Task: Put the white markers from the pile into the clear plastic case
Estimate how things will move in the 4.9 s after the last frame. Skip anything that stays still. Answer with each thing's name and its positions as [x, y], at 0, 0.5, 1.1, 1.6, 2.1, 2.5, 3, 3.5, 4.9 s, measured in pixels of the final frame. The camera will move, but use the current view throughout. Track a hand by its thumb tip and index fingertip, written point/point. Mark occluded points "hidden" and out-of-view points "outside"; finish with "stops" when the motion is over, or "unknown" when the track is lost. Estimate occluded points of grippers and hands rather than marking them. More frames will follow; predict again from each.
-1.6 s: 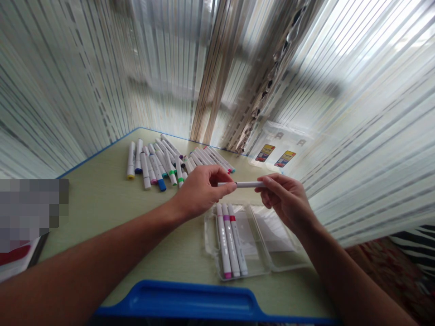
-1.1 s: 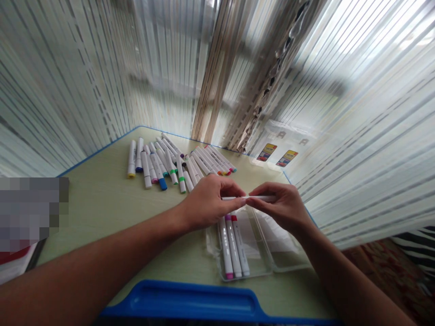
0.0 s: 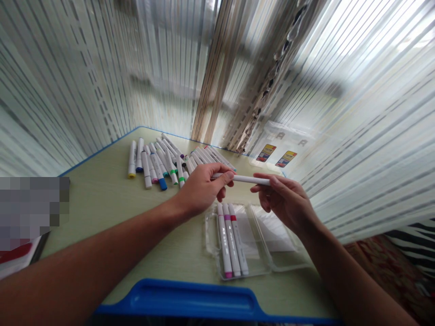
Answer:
white marker with black band: [245, 179] [250, 176] [251, 178] [248, 194] [247, 201] [245, 187] [244, 178] [245, 179] [256, 199]
left hand: [235, 175]/[237, 180] [233, 171]/[239, 172] [231, 174]/[237, 174] [244, 195]/[241, 195] [249, 204]/[250, 202] [240, 183]/[239, 185] [227, 167]/[232, 172] [239, 174]/[233, 173] [254, 189]/[265, 202]
right hand: [269, 179]/[256, 176] [270, 174]/[262, 176] [270, 174]/[263, 176] [252, 194]/[253, 196] [247, 202]/[249, 204] [254, 189]/[249, 190] [264, 180]/[254, 178] [257, 184]/[254, 184] [247, 198]/[243, 196]

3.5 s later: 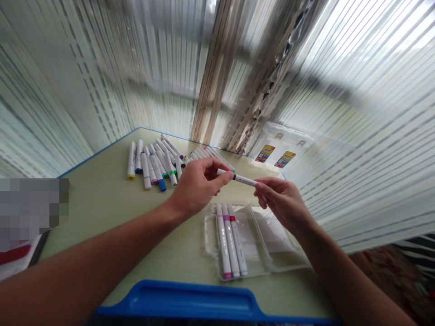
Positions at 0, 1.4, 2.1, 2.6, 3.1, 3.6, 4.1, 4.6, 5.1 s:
white marker with black band: [243, 180] [254, 200] [253, 185] [251, 211] [265, 189] [252, 209] [251, 206] [246, 239] [245, 239]
left hand: [237, 175]/[232, 174] [252, 190]/[264, 203] [239, 187]/[237, 186] [241, 204]/[247, 200] [243, 196]/[242, 193] [241, 181]/[241, 182] [235, 177]/[232, 167] [235, 187]/[240, 176] [243, 208]/[242, 208]
right hand: [256, 185]/[252, 185] [246, 199]/[242, 197] [263, 191]/[267, 183] [258, 223]/[258, 210] [274, 197]/[281, 193] [247, 209]/[241, 199] [249, 196]/[245, 176] [239, 217]/[237, 203] [241, 216]/[239, 205]

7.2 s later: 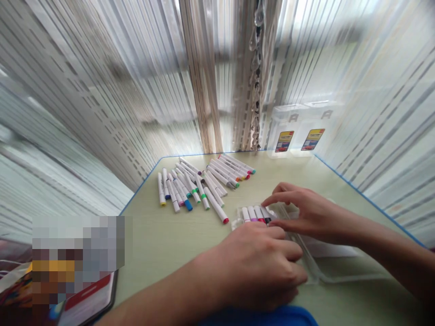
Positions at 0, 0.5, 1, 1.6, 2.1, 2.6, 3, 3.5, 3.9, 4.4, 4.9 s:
white marker with black band: [270, 224] [269, 221] [276, 240] stops
white marker with green band: [192, 187] [192, 187] hidden hidden [265, 195] [267, 189] [274, 192] [289, 195] [292, 196] [288, 201] [289, 199]
left hand: [299, 289]/[283, 284] [307, 297]/[295, 272] [196, 179]/[192, 177] [200, 175]/[196, 165] [265, 199]/[261, 196] [253, 184]/[258, 183] [250, 187]/[262, 185] [262, 201]/[277, 189] [268, 212]/[278, 192] [265, 202]/[275, 207] [267, 213]/[274, 205]
right hand: [271, 223]/[263, 210] [269, 219]/[264, 207] [270, 200]/[270, 201] [273, 195]/[270, 194] [283, 182]/[278, 194] [278, 191]/[274, 195] [277, 193]/[272, 199] [288, 192]/[283, 198] [292, 193]/[288, 200] [288, 201]/[284, 205] [288, 198]/[285, 203]

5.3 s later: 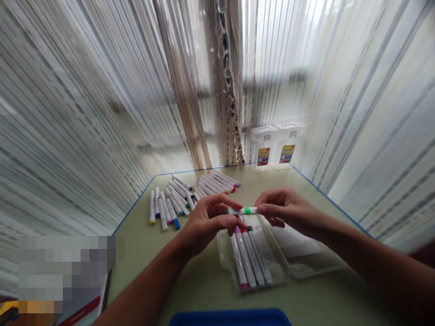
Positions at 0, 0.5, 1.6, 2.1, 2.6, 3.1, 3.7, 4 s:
left hand: [239, 220]/[241, 211] [233, 210]/[241, 213] [240, 225]/[244, 216] [234, 205]/[243, 209] [235, 216]/[243, 209] [234, 207]/[242, 211] stops

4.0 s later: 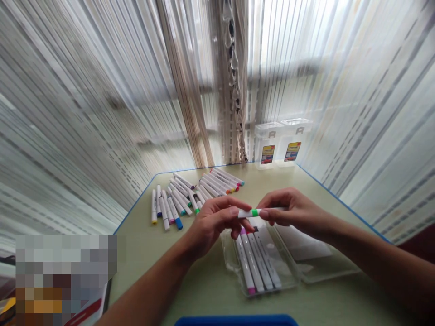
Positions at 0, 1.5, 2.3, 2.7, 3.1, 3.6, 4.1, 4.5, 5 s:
left hand: [241, 210]/[250, 211] [245, 213]/[250, 210] [248, 218]/[251, 207] [243, 207]/[248, 208] [247, 213]/[251, 210] [251, 215]/[252, 211] [255, 218]/[252, 218] [256, 221]/[256, 220] [252, 215]/[252, 214]
right hand: [258, 217]/[258, 220] [262, 216]/[259, 218] [263, 216]/[260, 217] [258, 213]/[258, 216] [260, 216]/[258, 216] [261, 217]/[258, 216] [258, 221]/[257, 219] [257, 225]/[257, 222] [257, 227]/[253, 220]

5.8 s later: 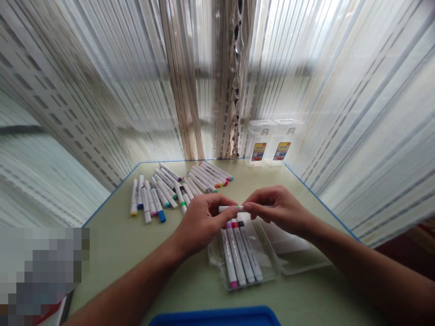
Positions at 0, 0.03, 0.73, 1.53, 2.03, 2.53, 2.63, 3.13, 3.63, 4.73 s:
white marker with green band: [249, 208] [249, 209] [230, 194] stops
left hand: [240, 210]/[240, 210] [240, 210]/[239, 210] [216, 187]/[221, 192] [214, 185]/[219, 188] stops
right hand: [243, 213]/[243, 213] [243, 212]/[243, 213] [252, 195]/[241, 192] [253, 202]/[239, 194] [256, 195]/[241, 192] [254, 202]/[239, 191] [254, 202]/[240, 191] [257, 196]/[242, 194] stops

